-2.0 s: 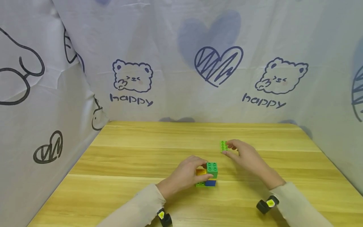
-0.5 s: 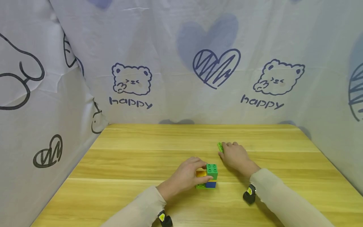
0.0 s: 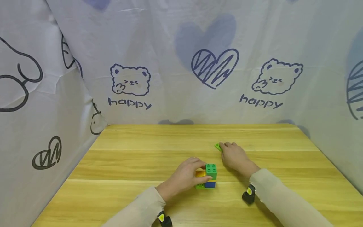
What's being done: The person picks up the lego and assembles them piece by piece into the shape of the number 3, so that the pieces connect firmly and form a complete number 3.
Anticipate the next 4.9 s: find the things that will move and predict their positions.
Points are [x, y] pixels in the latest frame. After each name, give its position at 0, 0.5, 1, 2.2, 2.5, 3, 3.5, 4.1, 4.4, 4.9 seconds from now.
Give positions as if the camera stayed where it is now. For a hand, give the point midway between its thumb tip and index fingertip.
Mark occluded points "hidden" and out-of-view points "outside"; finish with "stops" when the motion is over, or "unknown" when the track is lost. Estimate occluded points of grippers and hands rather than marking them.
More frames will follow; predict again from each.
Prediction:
lime green flat lego plate: [220, 148] [219, 149] [220, 147] [216, 147] [214, 151] [212, 158] [208, 165] stops
right hand: [218, 146] [219, 147] [219, 145] [215, 147] [213, 151] [211, 158] [207, 163] stops

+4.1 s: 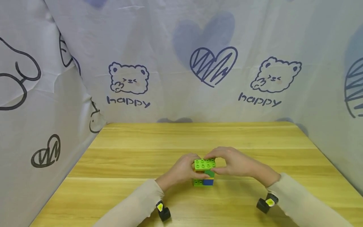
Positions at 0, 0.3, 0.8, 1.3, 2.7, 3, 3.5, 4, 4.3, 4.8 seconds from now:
left hand: [204, 169] [205, 169] [205, 169] [205, 167] [201, 163] [202, 162] [197, 164] [194, 171] [195, 175] [195, 177]
right hand: [204, 162] [204, 162] [204, 163] [204, 163] [205, 164] [205, 163] [209, 163] [210, 167] stops

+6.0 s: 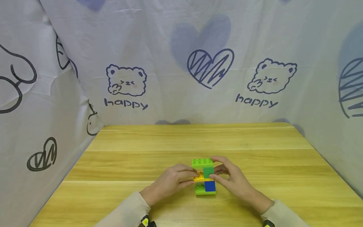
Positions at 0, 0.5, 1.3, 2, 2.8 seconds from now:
lime green flat lego plate: [202, 163] [203, 159] [205, 154] [203, 158] [202, 160]
multicolored lego stack: [206, 180] [207, 178] [209, 171] [207, 173] [206, 174]
left hand: [195, 176] [195, 174] [198, 166] stops
right hand: [208, 164] [208, 161] [208, 154] [204, 157] [203, 158]

